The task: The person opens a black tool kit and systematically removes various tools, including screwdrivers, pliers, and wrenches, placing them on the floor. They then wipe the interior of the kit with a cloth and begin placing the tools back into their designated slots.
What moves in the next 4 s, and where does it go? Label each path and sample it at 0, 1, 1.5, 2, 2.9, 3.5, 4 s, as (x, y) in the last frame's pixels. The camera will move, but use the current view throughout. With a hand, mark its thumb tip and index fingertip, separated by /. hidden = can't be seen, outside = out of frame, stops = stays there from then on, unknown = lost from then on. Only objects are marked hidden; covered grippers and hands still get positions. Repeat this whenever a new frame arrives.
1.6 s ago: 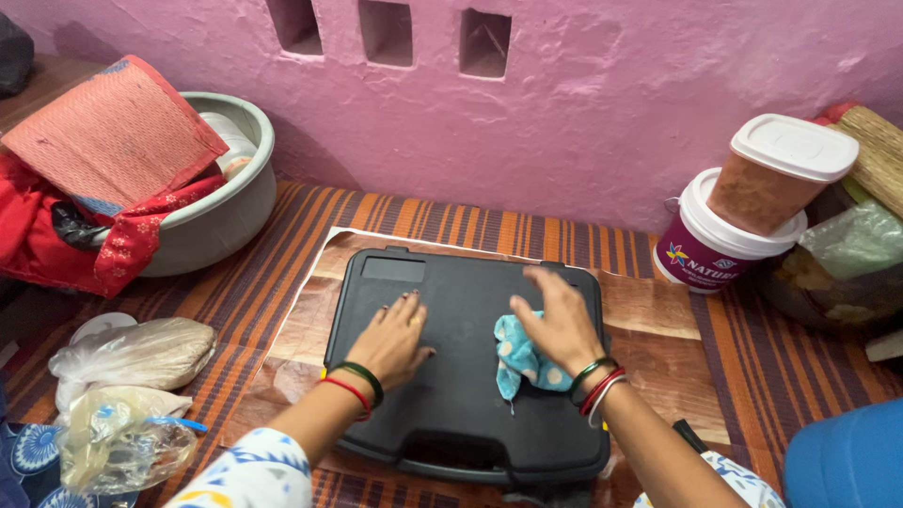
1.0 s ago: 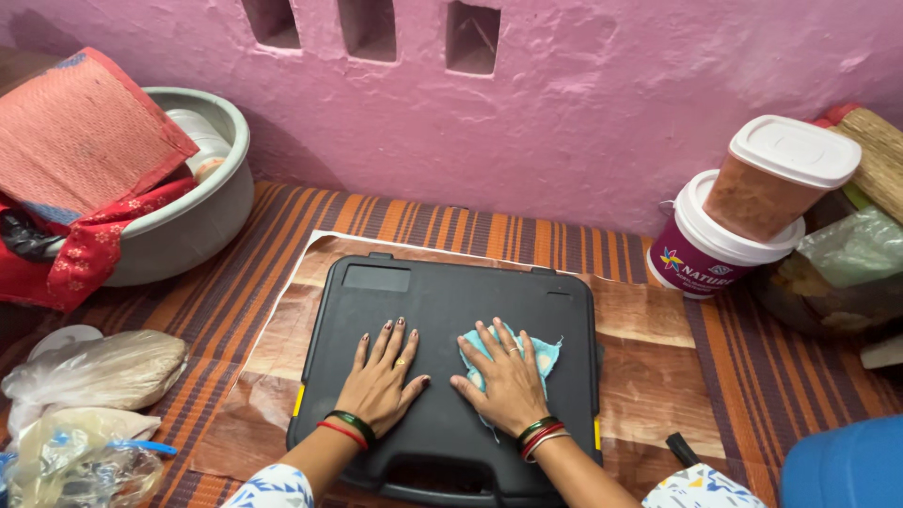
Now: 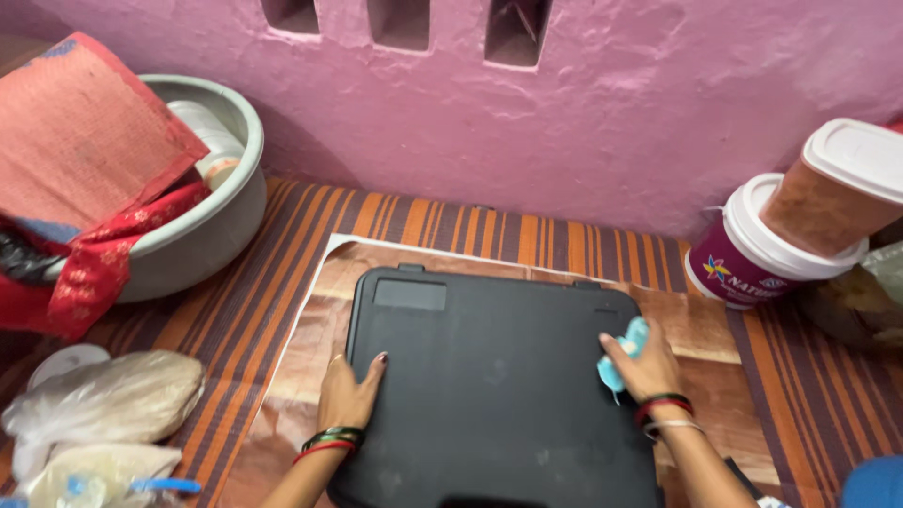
black plastic tool case: (494, 392) (496, 338) (490, 332) (488, 334) (484, 329) (490, 335) (501, 332)
light blue dotted cloth: (622, 356) (639, 332) (660, 377) (657, 395) (676, 391) (667, 399) (679, 394)
left hand: (381, 357)/(342, 339) (356, 317)/(366, 317) (355, 362)/(361, 368) (339, 346)/(342, 349) (330, 345)/(325, 356) (321, 346)/(319, 351) (337, 359)/(330, 372)
right hand: (604, 337)/(648, 318) (621, 320)/(632, 321) (651, 359)/(647, 358) (641, 373)/(631, 371) (669, 376)/(661, 370) (648, 396)/(663, 381) (658, 379)/(679, 382)

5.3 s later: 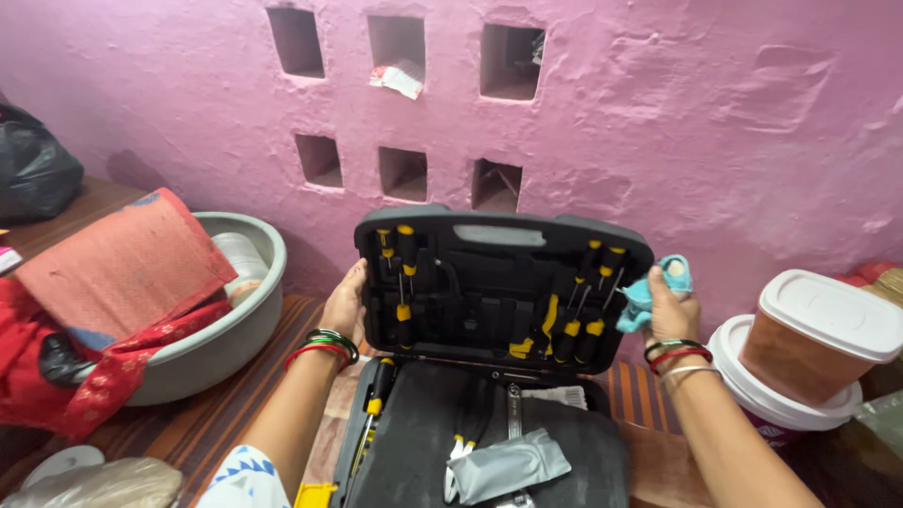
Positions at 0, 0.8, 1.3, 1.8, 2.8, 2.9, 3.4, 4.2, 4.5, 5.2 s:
black plastic tool case: (491, 370) (492, 377) (492, 379) (482, 407) (477, 412) (476, 422) (480, 414) (481, 452) (478, 455) (439, 492)
light blue dotted cloth: (652, 294) (624, 499) outside outside (587, 489) (565, 482) (542, 481) outside outside outside
left hand: (360, 271)/(376, 257) (339, 466)/(309, 468) (351, 461)/(321, 462) (330, 503)/outside outside outside outside outside outside outside
right hand: (656, 268)/(655, 270) (602, 479)/(626, 485) (610, 489)/(620, 496) outside (578, 502)/(596, 471) (555, 495)/(571, 459) (532, 495)/(549, 470) outside outside outside

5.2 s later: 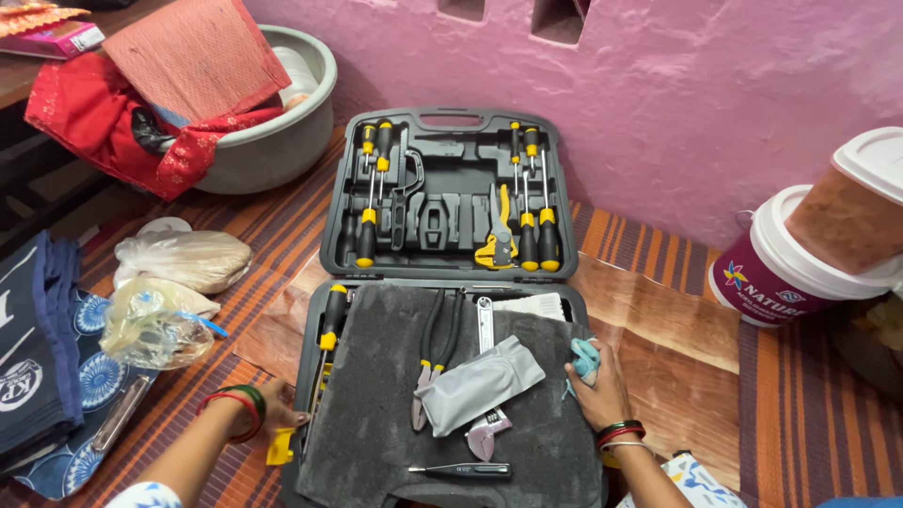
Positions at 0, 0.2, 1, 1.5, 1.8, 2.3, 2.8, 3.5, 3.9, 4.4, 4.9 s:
black plastic tool case: (449, 286) (438, 286) (428, 292) stops
light blue dotted cloth: (583, 363) (578, 356) (586, 375) (531, 420) (541, 408) (630, 375) (609, 353) (545, 384) (571, 374) (587, 392) (607, 409)
grey plastic pouch: (480, 385) (480, 385) (480, 385) (511, 369) (523, 362) (631, 342) (622, 312) (651, 338) stops
silver adjustable wrench: (487, 367) (487, 367) (487, 367) (487, 367) (487, 367) (487, 367) (486, 369) (490, 361) (511, 393) (554, 363) (624, 337)
black-handled pliers: (433, 358) (433, 358) (433, 358) (433, 358) (433, 358) (433, 358) (433, 358) (433, 358) (433, 358) (433, 358) (425, 377)
left hand: (302, 429)/(290, 410) (303, 439)/(296, 417) (393, 392)/(376, 349) (498, 424)/(470, 352) (540, 384)/(496, 348) (512, 341)/(511, 330) (481, 349)/(461, 336) (484, 356)/(495, 348) (490, 391)/(507, 395) (509, 299)/(512, 342) (439, 338)/(424, 331)
right hand: (566, 363)/(590, 342) (562, 359)/(583, 335) (606, 337)/(597, 350) (519, 396)/(529, 394) (533, 364)/(549, 354) (628, 317)/(626, 328) (609, 330)/(624, 320) (530, 373)/(546, 334) (542, 364)/(591, 335) (598, 363)/(610, 359) (628, 375)/(632, 379)

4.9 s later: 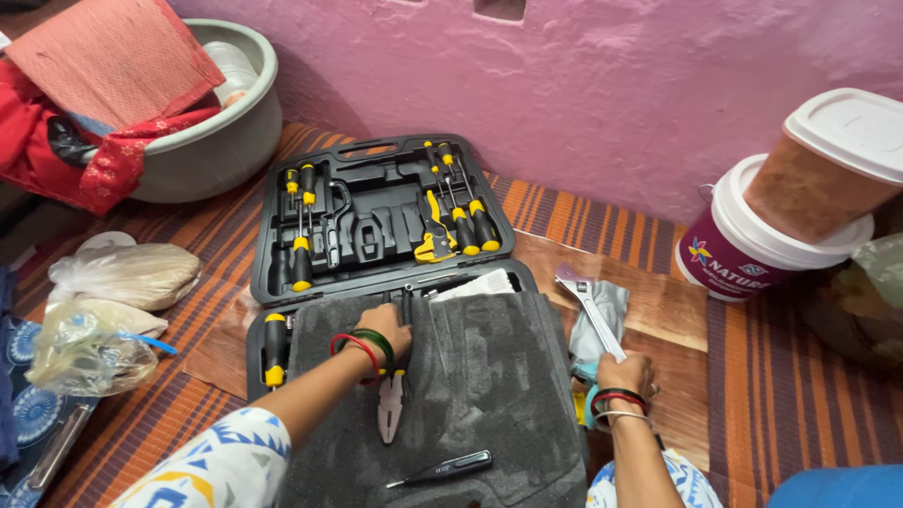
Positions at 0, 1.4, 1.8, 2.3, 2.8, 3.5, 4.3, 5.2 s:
light blue dotted cloth: (588, 389) (571, 381) (548, 404) (510, 442) (578, 364) (592, 390) (348, 365) (413, 283)
black-handled pliers: (392, 374) (603, 302) (636, 312) (625, 296) stops
slim black tester screwdriver: (444, 470) (444, 470) (444, 470) (451, 459) (575, 305) hidden hidden (539, 289)
dark grey foam sheet: (435, 402) (435, 402) (435, 402) (435, 402) (435, 402) (442, 392) (184, 267) (121, 327)
left hand: (410, 331)/(396, 324) (519, 362)/(509, 346) (395, 341)/(400, 317) (425, 419)/(434, 409) (378, 356)/(396, 330) (419, 327)/(423, 281) (233, 171)/(230, 125) (333, 272)/(327, 243)
right hand: (607, 354)/(613, 357) (573, 341)/(586, 325) (621, 347)/(643, 335) (473, 440)/(477, 411) (569, 326)/(587, 322) (563, 349)/(577, 347) (320, 313)/(333, 335) (416, 253)/(407, 246)

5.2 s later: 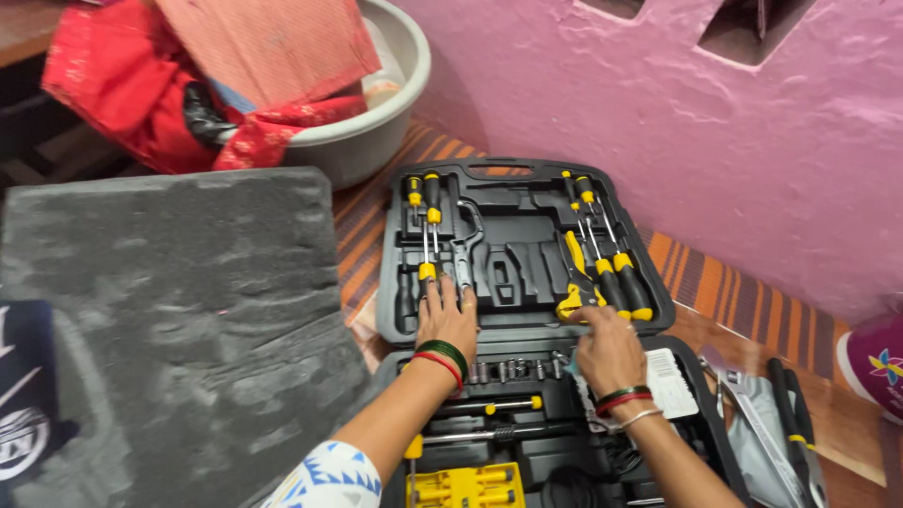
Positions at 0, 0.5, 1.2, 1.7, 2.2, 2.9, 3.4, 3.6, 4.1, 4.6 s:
light blue dotted cloth: (577, 370) (636, 329) (595, 349) (792, 505) outside (534, 315) (527, 313) (529, 312) (527, 312) (531, 304)
large black and yellow screwdriver: (427, 271) (422, 275) (474, 281) (701, 406) (726, 428) stops
yellow and black wire stripper: (577, 279) (571, 283) (585, 279) (732, 379) (755, 397) (767, 410) stops
stubby black and yellow screwdriver: (413, 192) (413, 192) (413, 192) (413, 192) (413, 192) (413, 192) (413, 192) (411, 196) (412, 189) (419, 229)
left hand: (462, 324)/(461, 286) (445, 320)/(410, 274) (498, 298)/(488, 302) (750, 441)/(716, 414) (719, 416)/(706, 394) (406, 279)/(413, 255) (434, 224)/(411, 198) (436, 214)/(408, 195) (427, 204)/(397, 186) (451, 244)/(439, 245)
right hand: (588, 333)/(574, 319) (547, 322)/(587, 278) (584, 296)/(586, 298) (772, 427)/(794, 431) (816, 430)/(844, 417) (459, 326)/(462, 269) (452, 319)/(455, 268) (450, 324)/(454, 268) (455, 318)/(453, 276) (463, 284)/(479, 258)

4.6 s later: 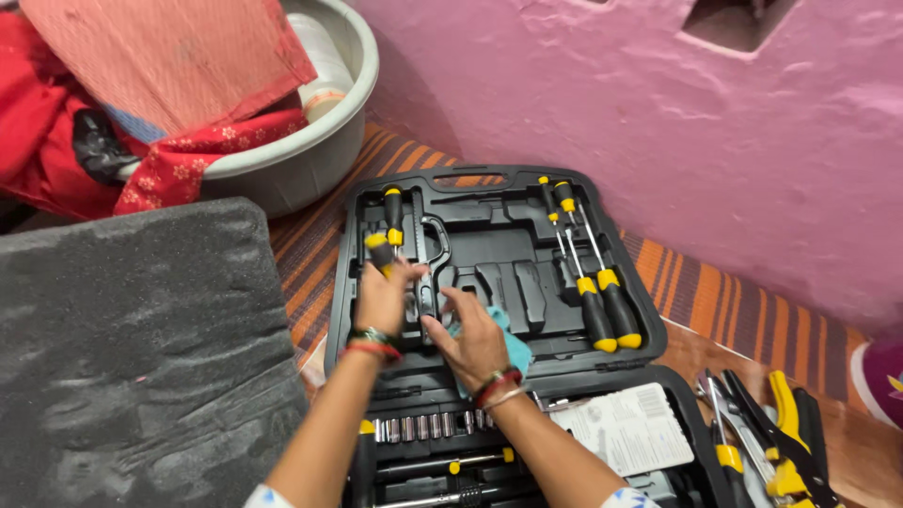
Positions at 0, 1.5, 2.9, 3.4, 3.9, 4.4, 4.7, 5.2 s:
light blue dotted cloth: (505, 341) (507, 358) (516, 367) outside outside (721, 469) (685, 396) (668, 376)
stubby black and yellow screwdriver: (380, 254) (723, 439) (723, 439) hidden hidden hidden hidden hidden
medium black and yellow screwdriver: (394, 222) (391, 225) (391, 240) (619, 285) (775, 441) (753, 442) (740, 443) (740, 443)
black mini hacksaw: (429, 268) (427, 273) (435, 269) (721, 343) (797, 453) (782, 442) stops
left hand: (415, 269)/(403, 271) (396, 285)/(389, 277) (383, 274)/(392, 284) (588, 339)/(597, 352) outside (602, 358)/(612, 355) (518, 305)/(527, 303) (526, 268)/(526, 240)
right hand: (426, 323)/(444, 290) (420, 356)/(422, 300) (458, 348)/(443, 318) (816, 480)/(803, 439) outside (704, 393)/(699, 375) (585, 341)/(606, 322) (574, 334)/(605, 304)

